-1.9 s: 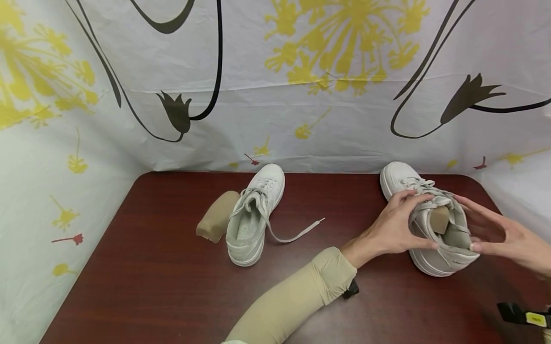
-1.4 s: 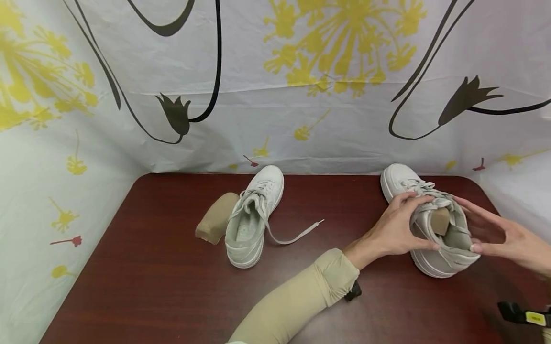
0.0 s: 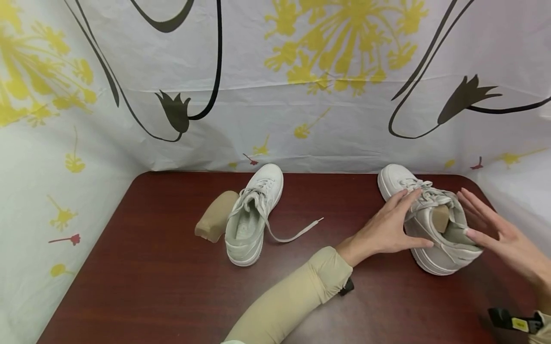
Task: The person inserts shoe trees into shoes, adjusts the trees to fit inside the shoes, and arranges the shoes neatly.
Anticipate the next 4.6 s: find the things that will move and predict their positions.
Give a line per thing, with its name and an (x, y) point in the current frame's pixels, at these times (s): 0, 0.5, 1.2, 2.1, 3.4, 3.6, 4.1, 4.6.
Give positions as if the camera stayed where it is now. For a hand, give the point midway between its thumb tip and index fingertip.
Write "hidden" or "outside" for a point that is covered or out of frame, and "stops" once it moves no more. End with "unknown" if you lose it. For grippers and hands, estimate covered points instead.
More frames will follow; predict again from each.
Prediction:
left hand: (433, 215) (421, 215) (416, 217) (385, 219) (368, 228) (365, 227) (354, 229) (348, 226)
right hand: (468, 212) (459, 211) (446, 208) (409, 207) (383, 211) (382, 211) (375, 212) (372, 211)

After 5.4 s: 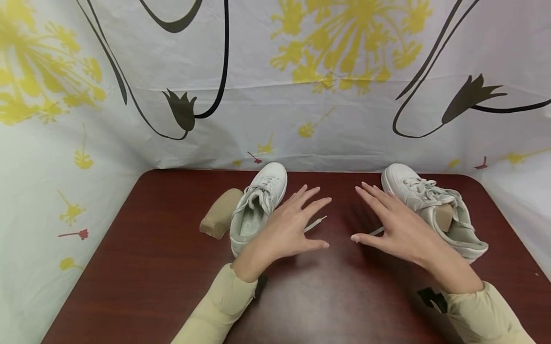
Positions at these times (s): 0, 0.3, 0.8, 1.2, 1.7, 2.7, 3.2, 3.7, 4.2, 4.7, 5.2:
left hand: (333, 221) (321, 215) (308, 209) (294, 203) (281, 199) (258, 200) (244, 202) (237, 207) (231, 217) (229, 221) (229, 223)

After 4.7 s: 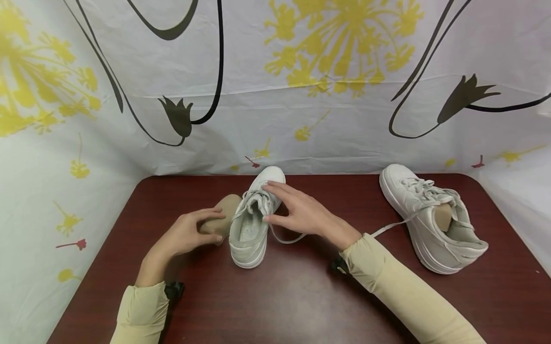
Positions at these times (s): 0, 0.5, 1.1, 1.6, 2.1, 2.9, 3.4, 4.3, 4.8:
tan shoe tree insert: (220, 218) (220, 218) (220, 214) (218, 214) (220, 214) (218, 213) (216, 211) (211, 206) (214, 207)
left hand: (228, 226) (228, 228) (228, 222) (225, 220) (226, 220) (226, 217) (225, 215) (215, 216) (216, 219)

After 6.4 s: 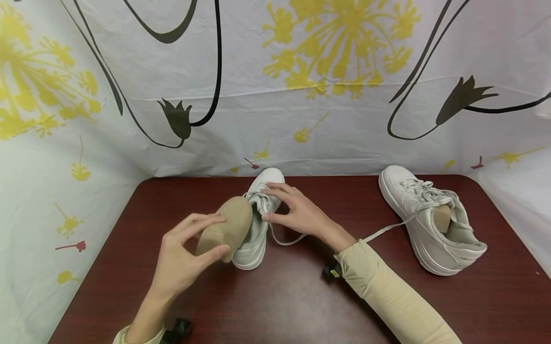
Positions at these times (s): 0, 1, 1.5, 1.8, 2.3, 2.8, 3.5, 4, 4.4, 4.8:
tan shoe tree insert: (226, 228) (237, 242) (239, 242) (239, 240) (241, 238) (241, 237) (238, 231) (239, 230) stops
left hand: (231, 234) (242, 240) (245, 241) (247, 239) (250, 234) (250, 230) (243, 221) (244, 217) (245, 217) (250, 220)

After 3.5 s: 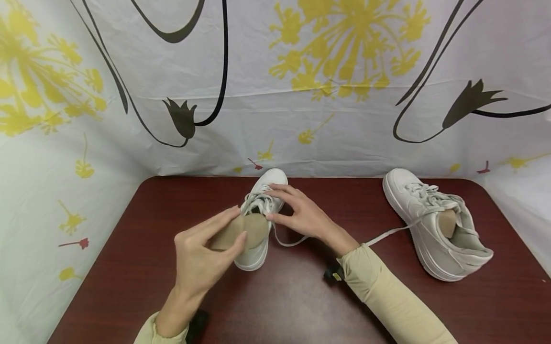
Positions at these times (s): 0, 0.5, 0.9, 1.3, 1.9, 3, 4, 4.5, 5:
tan shoe tree insert: (242, 232) (243, 231) (243, 231) (247, 231) (248, 233) (249, 231) (250, 228) stops

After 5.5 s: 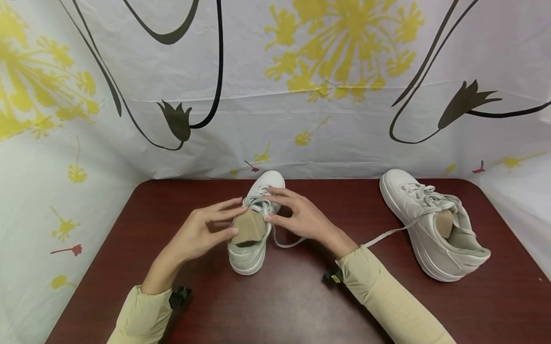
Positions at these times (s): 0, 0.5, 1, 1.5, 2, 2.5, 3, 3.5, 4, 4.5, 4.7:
left hand: (247, 221) (247, 220) (249, 220) (249, 220) (250, 219) (251, 219) (252, 219) (254, 218) (254, 212) stops

